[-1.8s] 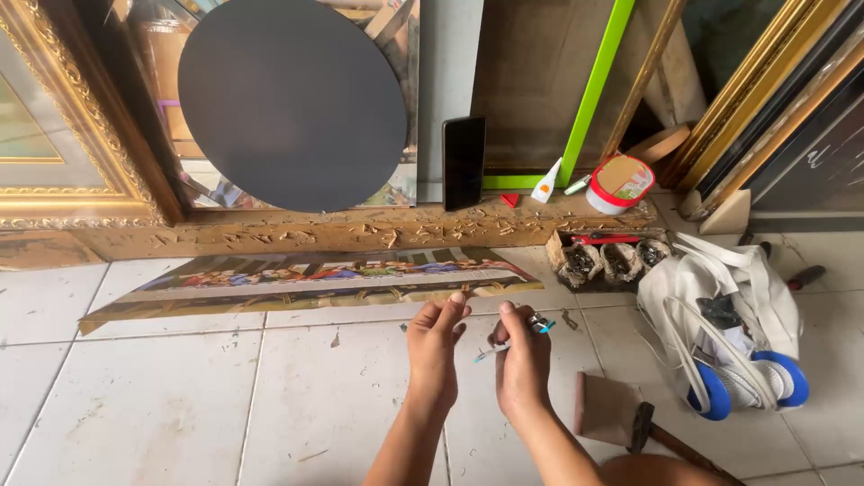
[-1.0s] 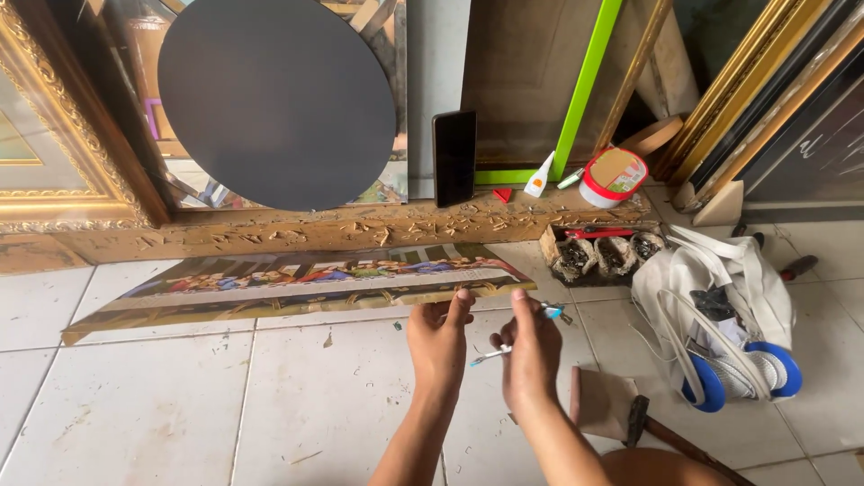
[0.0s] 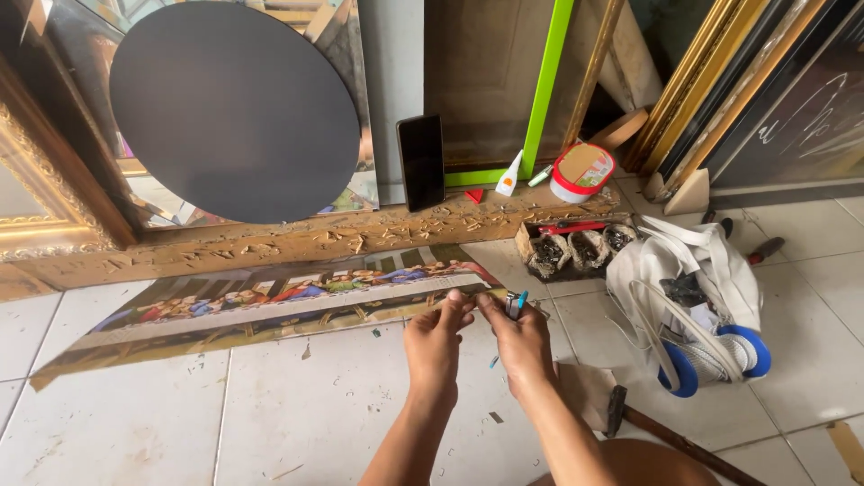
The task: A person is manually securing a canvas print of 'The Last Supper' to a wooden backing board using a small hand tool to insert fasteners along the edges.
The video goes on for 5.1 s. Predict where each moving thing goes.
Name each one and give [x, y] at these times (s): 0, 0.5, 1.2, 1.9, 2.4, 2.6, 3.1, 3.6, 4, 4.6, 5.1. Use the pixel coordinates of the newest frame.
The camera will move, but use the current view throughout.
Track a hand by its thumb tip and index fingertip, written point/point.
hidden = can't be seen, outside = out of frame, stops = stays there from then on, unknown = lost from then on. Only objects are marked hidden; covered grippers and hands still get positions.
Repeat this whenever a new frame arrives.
small metal stapler with blue tips: [510, 324] [533, 306] [525, 323] [502, 335] [476, 326] [472, 320] [470, 320] [470, 320] [470, 319] [472, 322] [474, 311]
right hand: [480, 300]/[477, 309] [495, 294]/[503, 304] [526, 301]/[530, 275] [504, 315]/[497, 291] [484, 314]/[462, 325] [481, 307]/[463, 319] [476, 306]/[457, 309] [476, 307]/[455, 308] [476, 304]/[457, 312] [477, 313]/[463, 326] [481, 310]/[473, 290]

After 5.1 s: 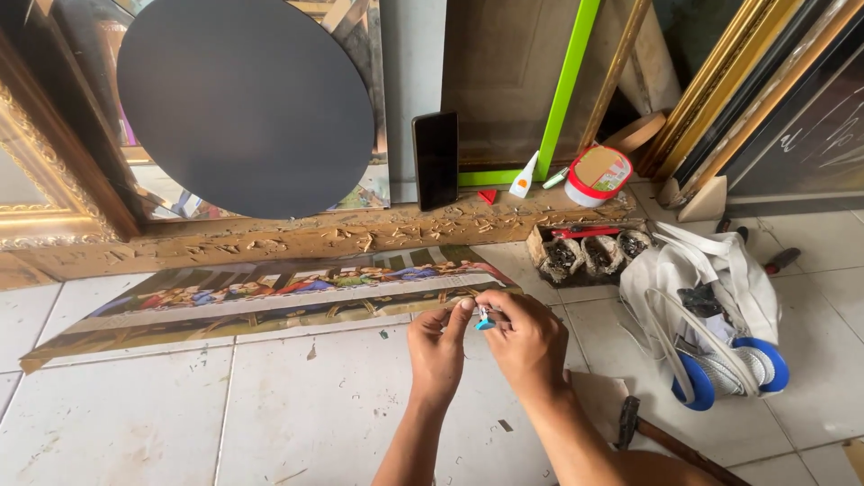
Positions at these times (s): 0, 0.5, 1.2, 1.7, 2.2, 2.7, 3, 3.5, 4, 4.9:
Last Supper canvas print on board: [286, 293] [284, 299] [296, 307] [290, 300] [295, 291] [299, 288] [302, 291] [296, 284] stops
small metal stapler with blue tips: [485, 319] [525, 317] [544, 339] [526, 330] [535, 309] [560, 308] [540, 331] [541, 333] [515, 323] [510, 325]
left hand: [468, 304]/[478, 320] [475, 297]/[481, 333] [471, 314]/[481, 319] [471, 290]/[483, 311] [500, 284]/[502, 301] [506, 289]/[507, 290] [504, 291]/[506, 303] [503, 282]/[506, 288] [500, 284]/[508, 298] [499, 286]/[503, 293]
right hand: [491, 318]/[485, 297] [499, 310]/[504, 304] [532, 319]/[538, 311] [511, 298]/[506, 309] [514, 284]/[510, 295] [571, 282]/[589, 238] [533, 306]/[565, 281] [538, 301]/[536, 293] [531, 297]/[498, 305] [519, 283]/[502, 311]

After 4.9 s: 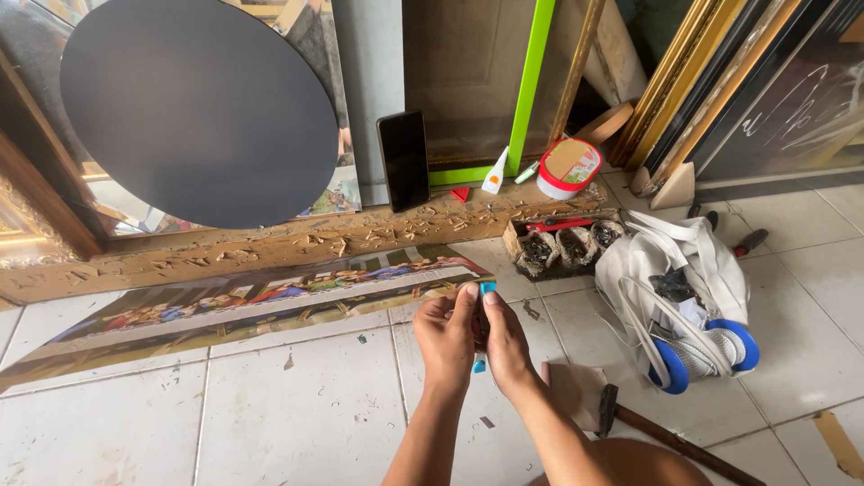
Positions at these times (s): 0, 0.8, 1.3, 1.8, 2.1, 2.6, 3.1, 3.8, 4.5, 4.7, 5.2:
small metal stapler with blue tips: [483, 324] [481, 312] [505, 317] [509, 308] [515, 319] [524, 290] [522, 345] [482, 328] [482, 314] stops
left hand: [471, 286]/[475, 293] [464, 278]/[472, 297] [465, 296]/[471, 306] [468, 292]/[469, 302] [467, 288]/[471, 300] [471, 287]/[473, 296] [471, 286]/[473, 296] [466, 289]/[474, 311] [470, 292]/[480, 314] stops
right hand: [489, 282]/[475, 311] [496, 286]/[477, 289] [488, 294]/[480, 295] [480, 284]/[490, 296] [534, 285]/[515, 277] [516, 296]/[527, 273] [496, 296]/[534, 270] [490, 309]/[492, 301] [491, 302]/[474, 315] stops

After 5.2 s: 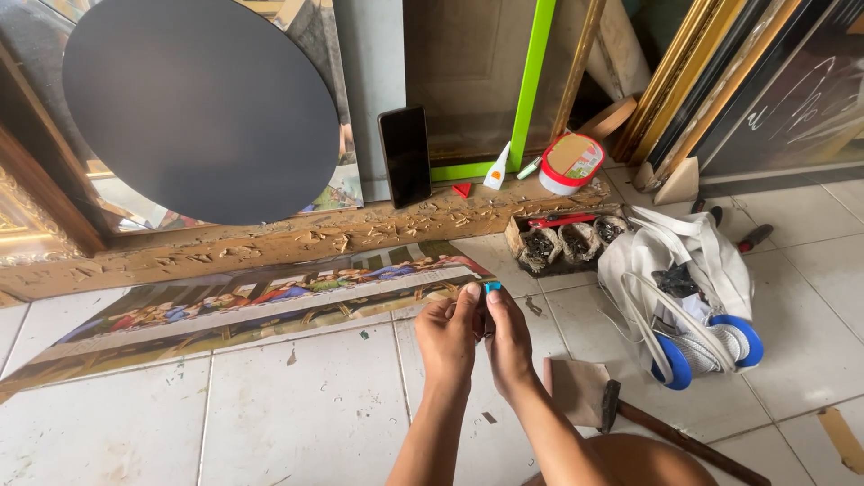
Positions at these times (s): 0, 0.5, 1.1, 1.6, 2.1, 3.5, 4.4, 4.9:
Last Supper canvas print on board: [258, 301] [255, 303] [262, 294] [263, 297] [275, 297] [347, 294] [361, 303] [453, 294]
small metal stapler with blue tips: [487, 308] [486, 306] [500, 299] [520, 296] [507, 303] [491, 340] [518, 345] [596, 327]
left hand: [475, 289]/[484, 312] [474, 284]/[484, 316] [472, 274]/[476, 296] [475, 277]/[481, 303] [440, 282]/[440, 304] [301, 332]/[315, 331] [332, 340]/[347, 331] [436, 334]/[446, 324]
right hand: [496, 290]/[477, 305] [494, 288]/[479, 308] [515, 276]/[499, 288] [493, 276]/[503, 275] [496, 277]/[501, 271] [498, 313]/[494, 298] [523, 303]/[528, 308] [614, 301]/[617, 307]

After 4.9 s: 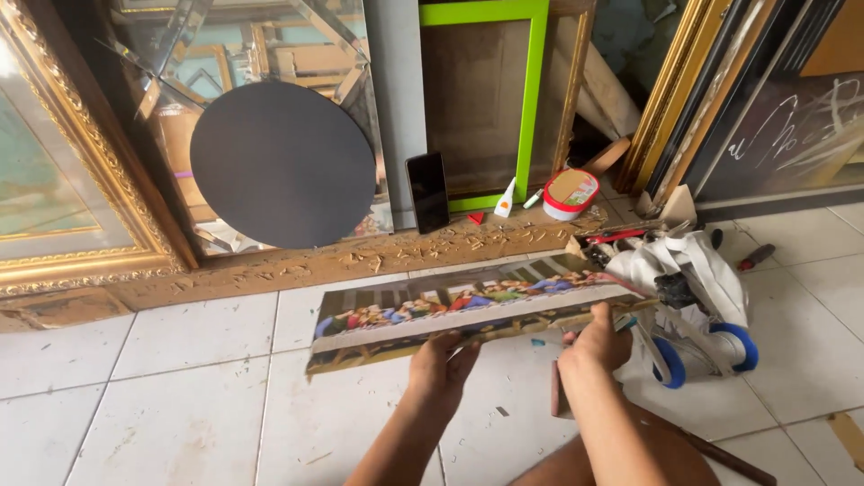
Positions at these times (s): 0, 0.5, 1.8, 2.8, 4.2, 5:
Last Supper canvas print on board: [466, 305] [456, 292] [448, 293] stops
small metal stapler with blue tips: [590, 332] [568, 327] [458, 370] [456, 350] [457, 329] [446, 354]
left hand: [452, 337]/[460, 331] [344, 337]/[354, 335] [385, 325]/[419, 334] [430, 315]/[435, 326] stops
right hand: [603, 308]/[609, 315] [579, 301]/[592, 302] [452, 320]/[451, 335] [450, 315]/[449, 320] [472, 312]/[486, 310] [453, 329]/[442, 328]

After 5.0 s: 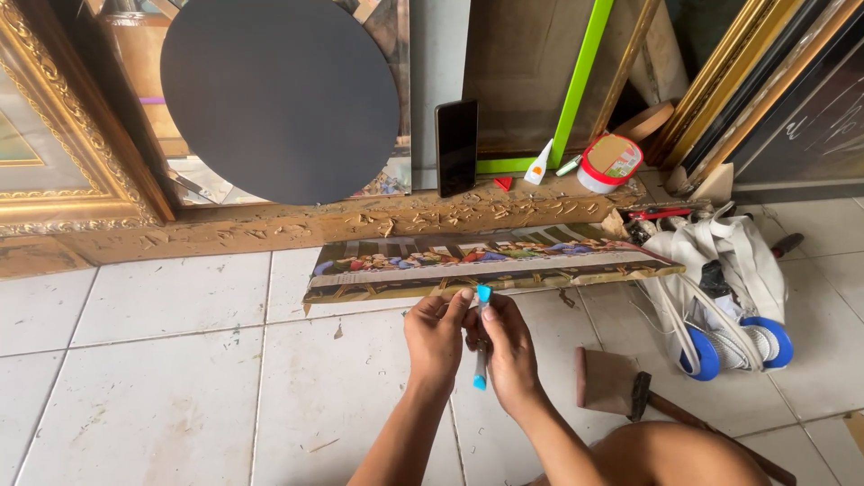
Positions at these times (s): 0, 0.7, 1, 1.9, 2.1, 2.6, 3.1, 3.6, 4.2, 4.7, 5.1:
small metal stapler with blue tips: [482, 337] [478, 331] [479, 332] [479, 329] [477, 328] [511, 326] [494, 324] [500, 313] [453, 320] [458, 315] [459, 337]
left hand: [465, 295]/[472, 301] [468, 293]/[476, 305] [467, 293]/[476, 306] [468, 294]/[474, 310] [467, 291]/[473, 309] [465, 289]/[479, 297] [464, 290]/[471, 307] [463, 282]/[458, 301] [416, 280]/[425, 302] [442, 287]/[440, 304] [433, 297]/[436, 305]
right hand: [492, 310]/[477, 307] [485, 303]/[471, 334] [485, 304]/[472, 334] [486, 298]/[476, 329] [486, 294]/[475, 326] [514, 301]/[507, 297] [497, 293]/[497, 300] [490, 283]/[489, 296] [442, 281]/[442, 294] [440, 287]/[438, 310] [475, 315]/[453, 300]

